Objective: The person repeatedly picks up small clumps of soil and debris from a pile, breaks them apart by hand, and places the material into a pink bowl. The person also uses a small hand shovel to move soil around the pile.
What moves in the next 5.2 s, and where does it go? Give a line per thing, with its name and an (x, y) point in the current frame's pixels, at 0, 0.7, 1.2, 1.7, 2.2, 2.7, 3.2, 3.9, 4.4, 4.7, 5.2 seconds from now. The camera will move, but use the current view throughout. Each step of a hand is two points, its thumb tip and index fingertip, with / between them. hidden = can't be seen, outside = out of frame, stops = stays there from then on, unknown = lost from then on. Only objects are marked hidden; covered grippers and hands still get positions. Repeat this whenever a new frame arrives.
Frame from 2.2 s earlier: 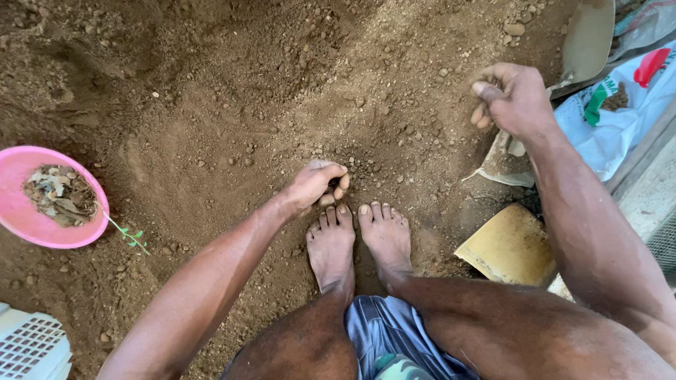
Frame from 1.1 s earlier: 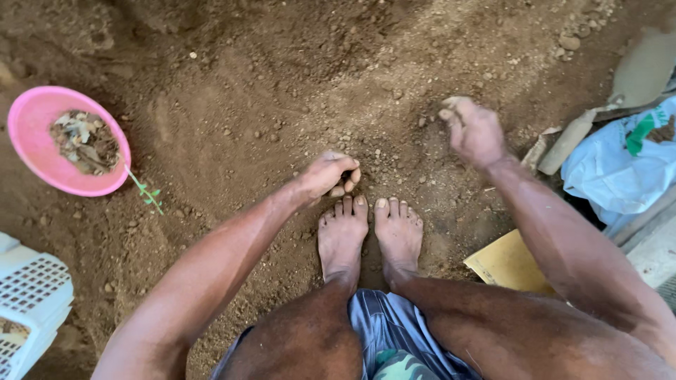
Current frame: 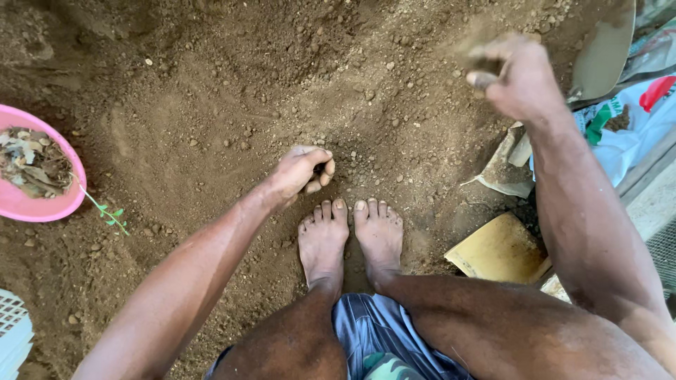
handful of soil clumps and debris: (319, 169) (323, 166) (312, 168) (308, 169) (313, 170) (335, 161) (348, 143) (318, 131) (313, 134) (319, 138) (323, 139)
left hand: (327, 155)/(332, 171) (332, 151)/(335, 168) (318, 154)/(323, 170) (315, 153)/(319, 171) (318, 156)/(323, 170) (333, 140)/(349, 155) (355, 118)/(360, 136) (319, 107)/(330, 123) (314, 109)/(325, 126) (321, 113)/(331, 131) (324, 116)/(335, 132)
right hand: (481, 62)/(475, 59) (456, 87)/(451, 86) (354, 105)/(350, 113) (364, 123)/(367, 129) (360, 155)/(360, 151) (351, 158)/(347, 150) outside outside (484, 29)/(476, 33) (415, 92)/(410, 89) (409, 92)/(406, 90)

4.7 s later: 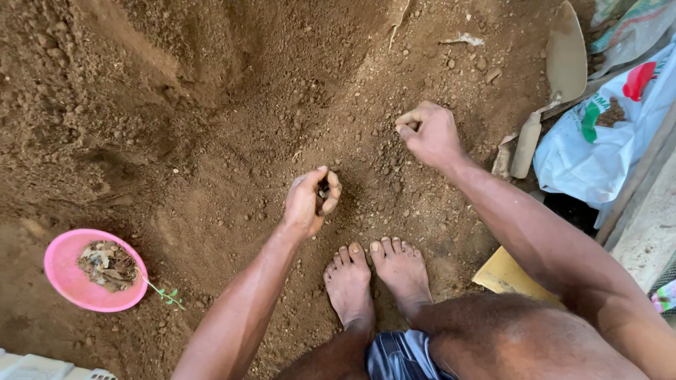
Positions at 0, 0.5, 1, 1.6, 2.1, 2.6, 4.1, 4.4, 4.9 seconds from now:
handful of soil clumps and debris: (323, 189) (326, 189) (327, 193) (369, 199) (351, 207) (330, 209) (350, 208) (345, 216) (337, 218)
left hand: (321, 168)/(332, 182) (324, 169)/(336, 182) (327, 171)/(337, 185) (365, 178)/(383, 190) (354, 188)/(360, 205) (332, 189)/(339, 206) (351, 186)/(368, 199) (345, 193)/(361, 207) (336, 197)/(352, 210)
right hand: (404, 130)/(398, 128) (398, 131)/(395, 130) (392, 157)/(393, 157) (392, 193)/(387, 191) (473, 77)/(490, 53) (418, 114)/(410, 114) (434, 157)/(435, 139) (379, 185)/(377, 181) (396, 167)/(395, 166)

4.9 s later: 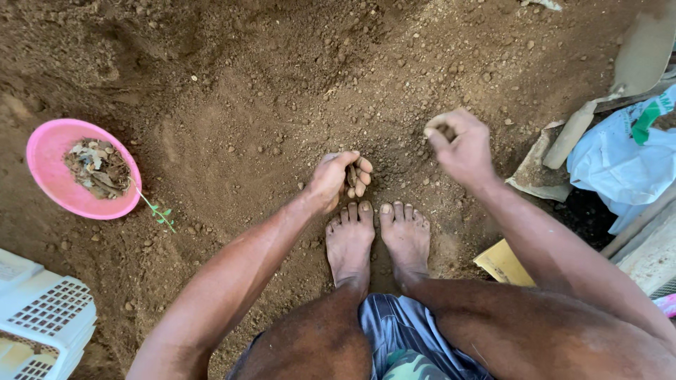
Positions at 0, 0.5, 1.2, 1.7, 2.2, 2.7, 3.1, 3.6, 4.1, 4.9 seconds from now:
small hand shovel with wooden handle: (632, 80) (632, 80) (632, 80) (632, 80) (632, 80) (632, 80) (632, 80) (661, 72) (665, 86) (664, 95)
handful of soil clumps and debris: (351, 175) (361, 172) (364, 172) (354, 175) (331, 184) (339, 171) (341, 173) (359, 154) (369, 155) (377, 147)
left hand: (353, 153)/(368, 169) (366, 149)/(376, 167) (369, 150)/(380, 167) (360, 152)/(369, 169) (333, 162)/(344, 175) (338, 144)/(352, 160) (343, 147)/(353, 166) (367, 127)/(372, 146) (376, 129)/(383, 148) (386, 122)/(392, 142)
right hand: (427, 132)/(426, 131) (409, 169)/(405, 163) (483, 133)/(487, 135) (452, 87)/(457, 76) (343, 85)/(353, 95) (383, 170)/(384, 176) (384, 203)/(387, 199) (607, 80)/(631, 81) (603, 105)/(623, 104) (588, 125)/(604, 134)

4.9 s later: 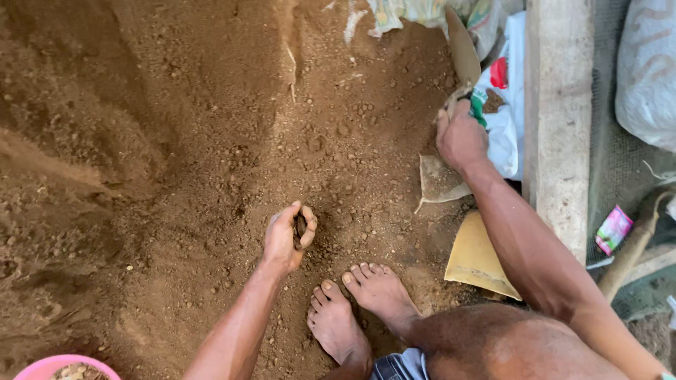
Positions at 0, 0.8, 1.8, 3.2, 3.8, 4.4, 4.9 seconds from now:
small hand shovel with wooden handle: (467, 74) (429, 89) stops
handful of soil clumps and debris: (300, 226) (302, 229) (301, 229) (295, 227) (286, 226) (112, 379) hidden
left hand: (295, 203)/(308, 215) (296, 207)/(311, 219) (294, 207)/(308, 218) (288, 205)/(303, 212) (269, 206)/(290, 207) outside/(105, 377) (105, 378)/(116, 363)
right hand: (445, 114)/(463, 112) (362, 150)/(359, 148) (344, 191)/(344, 188) (357, 149)/(358, 149) (312, 218)/(306, 217) outside (134, 291)/(131, 288)

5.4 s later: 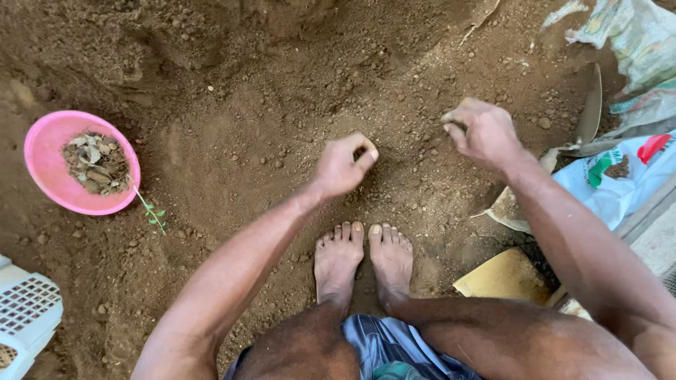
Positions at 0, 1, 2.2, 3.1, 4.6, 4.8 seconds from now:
green leafy sprig: (151, 212) (151, 212) (151, 212) (151, 212) (68, 209) (53, 217)
left hand: (374, 156)/(375, 157) (362, 161)/(363, 162) (339, 163)/(342, 164) (325, 166)/(326, 168) (110, 199)/(80, 198) (96, 205)/(56, 208)
right hand: (449, 119)/(444, 121) (443, 131)/(441, 132) (386, 153)/(386, 154) (379, 180)/(384, 182) (181, 196)/(181, 192) (175, 194)/(178, 193)

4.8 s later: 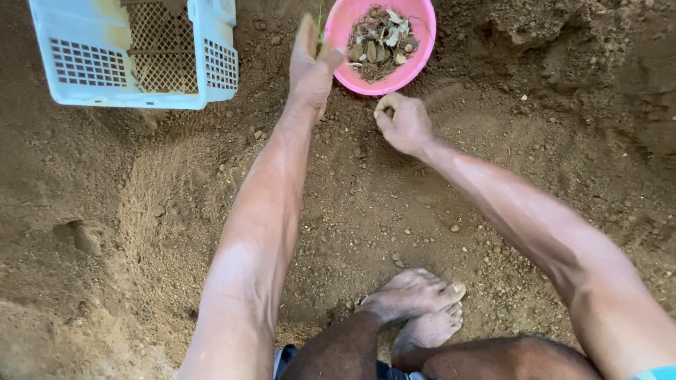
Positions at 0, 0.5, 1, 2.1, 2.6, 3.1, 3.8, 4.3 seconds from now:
left hand: (340, 56)/(305, 18) (335, 106)/(335, 100) (355, 114)/(354, 111) (551, 249)/(551, 236) (553, 258)/(549, 252) (551, 255)/(549, 250) (511, 271)/(506, 271) (507, 269)/(502, 269)
right hand: (379, 111)/(379, 113) (392, 85)/(389, 81) (387, 89)/(388, 87) (656, 337)/(653, 335) (612, 301)/(608, 300) (625, 286)/(625, 280) (524, 321)/(519, 320) (476, 312)/(475, 314)

